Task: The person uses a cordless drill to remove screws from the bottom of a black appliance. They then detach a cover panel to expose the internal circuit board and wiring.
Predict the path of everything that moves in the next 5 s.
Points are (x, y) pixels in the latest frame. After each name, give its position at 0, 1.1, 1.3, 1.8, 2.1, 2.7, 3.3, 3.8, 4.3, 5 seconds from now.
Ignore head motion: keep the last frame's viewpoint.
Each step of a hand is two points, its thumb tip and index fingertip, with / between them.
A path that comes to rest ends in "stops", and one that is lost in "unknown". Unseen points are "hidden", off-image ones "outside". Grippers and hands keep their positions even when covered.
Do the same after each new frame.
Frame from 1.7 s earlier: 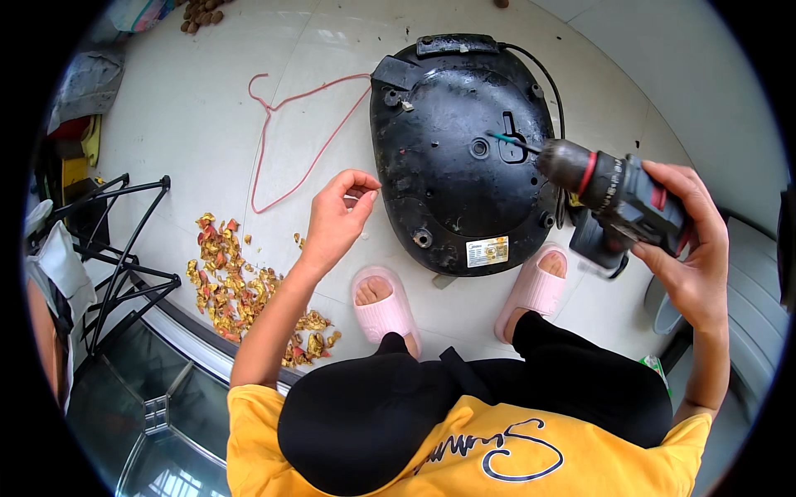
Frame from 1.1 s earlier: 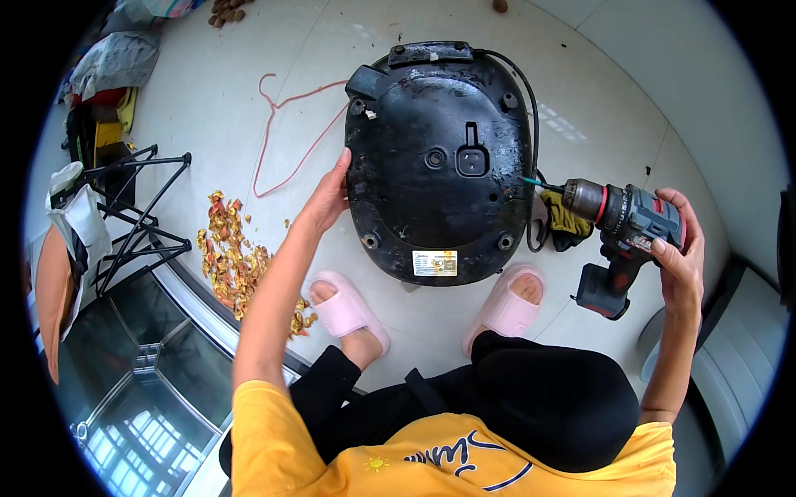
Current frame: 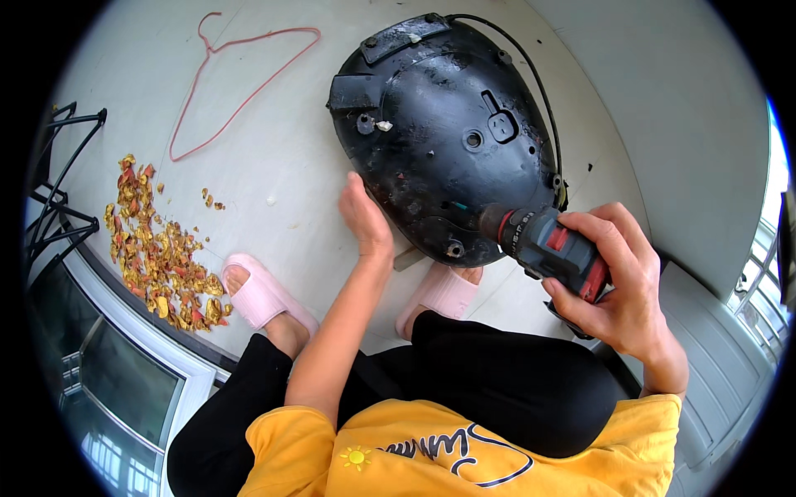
gray and red cordless drill: (551, 248) (516, 240) (514, 238) (479, 256) (505, 272) (501, 239) (498, 239) (504, 232) (566, 192) (541, 215)
left hand: (354, 172)/(365, 175) (320, 99)/(330, 91) (342, 100)/(352, 95) (377, 105)/(388, 104) (357, 97)/(369, 93) (353, 98)/(364, 96) (365, 100)/(375, 97) (371, 97)/(381, 94) (462, 239)/(498, 184) (477, 253)/(504, 202)
right hand: (560, 279)/(572, 221) (506, 259)/(536, 222) (503, 253)/(538, 224) (518, 194)/(523, 232) (506, 230)/(533, 233) (499, 253)/(526, 220) (514, 259)/(523, 224) (501, 255)/(529, 220) (511, 252)/(500, 240) (501, 253)/(522, 254)

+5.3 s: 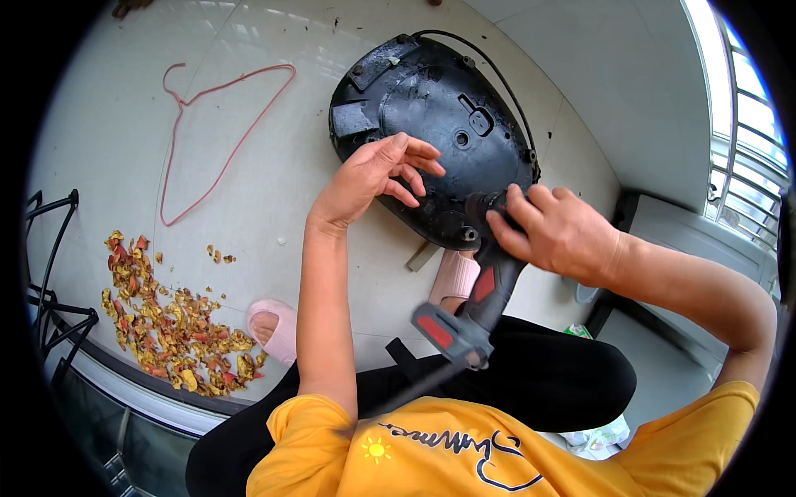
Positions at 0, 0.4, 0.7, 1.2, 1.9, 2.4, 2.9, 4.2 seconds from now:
gray and red cordless drill: (498, 255) (499, 272) (520, 232) (511, 207) (505, 189) (508, 260) (514, 243) (499, 253)
left hand: (423, 159)/(441, 154) (486, 237)/(512, 195) (498, 230)/(508, 193) (500, 239)/(516, 183) (414, 128)/(452, 112) (483, 235)/(512, 187) (477, 226)/(506, 187) (454, 157)/(473, 164)
right hand: (530, 235)/(502, 215) (537, 242)/(492, 225) (516, 256)/(547, 188) (542, 236)/(500, 200) (534, 233)/(524, 187) (528, 239)/(501, 235) (509, 226)/(541, 201) (523, 223)/(498, 211)

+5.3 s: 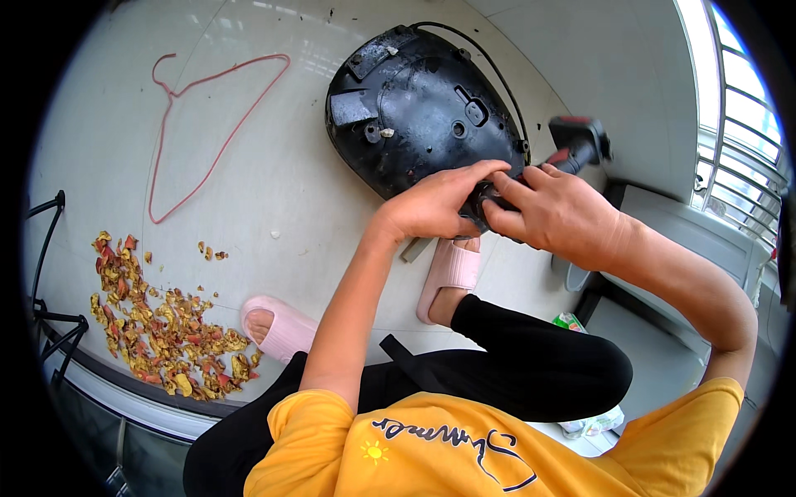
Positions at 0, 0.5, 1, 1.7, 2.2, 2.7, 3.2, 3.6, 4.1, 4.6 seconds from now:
gray and red cordless drill: (545, 170) (527, 180) (488, 270) (510, 233) (527, 162) (519, 168) (491, 265) (508, 232) (543, 157) (524, 177)
left hand: (475, 224)/(496, 172) (488, 220)/(492, 186) (476, 173)/(482, 176) (494, 163)/(498, 181) (479, 216)/(492, 180) (469, 213)/(481, 183) (470, 219)/(500, 173) (472, 212)/(486, 175) (481, 222)/(498, 175) (483, 219)/(494, 163)
right hand: (542, 225)/(506, 207) (519, 184)/(534, 202) (515, 228)/(486, 215) (501, 208)/(536, 183) (523, 229)/(493, 222) (503, 215)/(527, 193) (516, 225)/(491, 216) (507, 199)/(521, 204) (527, 227)/(501, 199) (504, 207)/(518, 194)

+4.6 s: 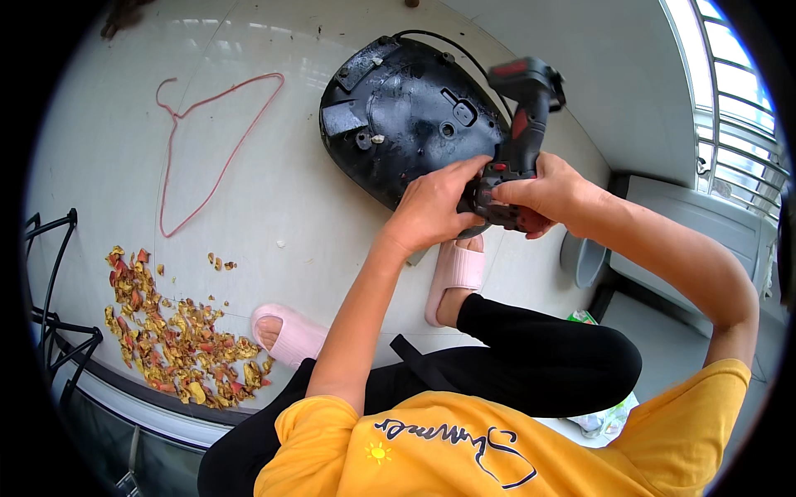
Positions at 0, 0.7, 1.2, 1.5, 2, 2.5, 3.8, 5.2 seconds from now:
gray and red cordless drill: (514, 171) (502, 226) (519, 152) (503, 170) (506, 163) (495, 234) (576, 202) (526, 217)
left hand: (477, 217)/(483, 161) (479, 215)/(484, 174) (477, 206)/(479, 177) (470, 209)/(471, 171) (473, 210)/(476, 177) (473, 202)/(477, 185) (396, 147)/(399, 120) (505, 135)/(506, 132)
right hand: (493, 201)/(510, 189) (500, 229)/(524, 179) (531, 212)/(483, 196) (534, 195)/(545, 118) (502, 208)/(514, 193) (519, 241)/(508, 162) (591, 228)/(591, 212) (544, 218)/(539, 207)

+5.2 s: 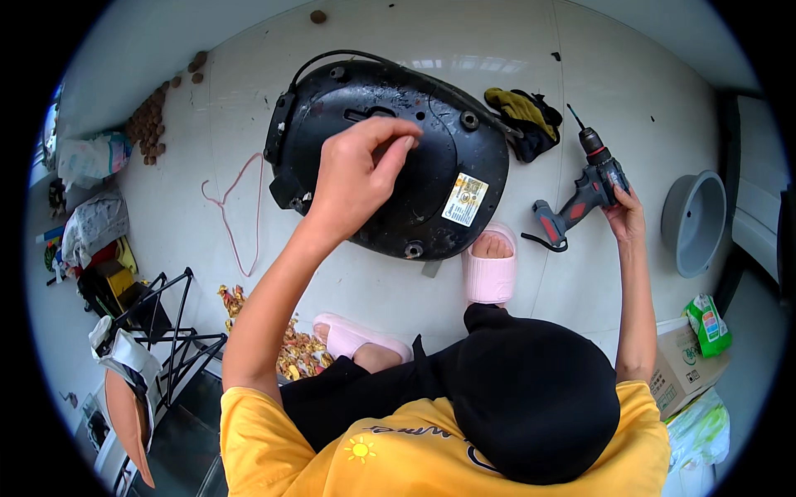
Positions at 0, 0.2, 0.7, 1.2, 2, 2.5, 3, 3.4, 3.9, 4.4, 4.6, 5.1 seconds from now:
gray and red cordless drill: (593, 186) (586, 181) (583, 180) (579, 182) stops
black appliance with power cord: (392, 162) (386, 161) (388, 156) (383, 163) (359, 183) (353, 179) stops
left hand: (405, 138)/(415, 128) (400, 245)/(391, 226) (425, 257)/(412, 253) (408, 268)/(398, 269) (350, 291)/(341, 281) (336, 296)/(352, 296) (245, 343)/(262, 361) (279, 357)/(267, 337) (319, 352)/(312, 356) outside outside outside
right hand: (616, 186)/(613, 168) (607, 178)/(604, 166) (598, 169)/(597, 170) (593, 172)/(595, 174) (475, 197)/(462, 193) (476, 197)/(462, 192) (496, 226)/(503, 253) (501, 240)/(501, 269) (507, 252)/(515, 264) (583, 418)/(584, 428) outside outside

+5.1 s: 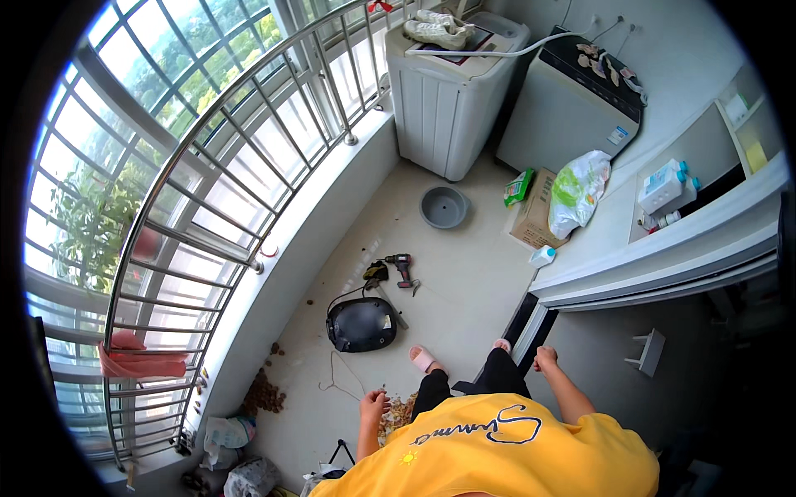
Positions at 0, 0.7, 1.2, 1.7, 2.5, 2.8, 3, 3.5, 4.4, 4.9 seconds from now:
left hand: (382, 394)/(385, 393) (534, 350)/(527, 355) (634, 353)/(631, 354) (676, 338)/(674, 336) (709, 289)/(707, 290) (718, 264)/(716, 266) (721, 266)/(720, 267) (726, 273)/(723, 272) (689, 389)/(687, 387) (736, 422)/(733, 417)
right hand: (540, 347)/(536, 355) (576, 436)/(578, 442) (609, 410)/(604, 412) (580, 433)/(579, 433) (666, 368)/(663, 368) (674, 357)/(670, 358) (673, 354)/(670, 355) (705, 314)/(704, 315) (655, 303)/(654, 304) (619, 307)/(617, 308)

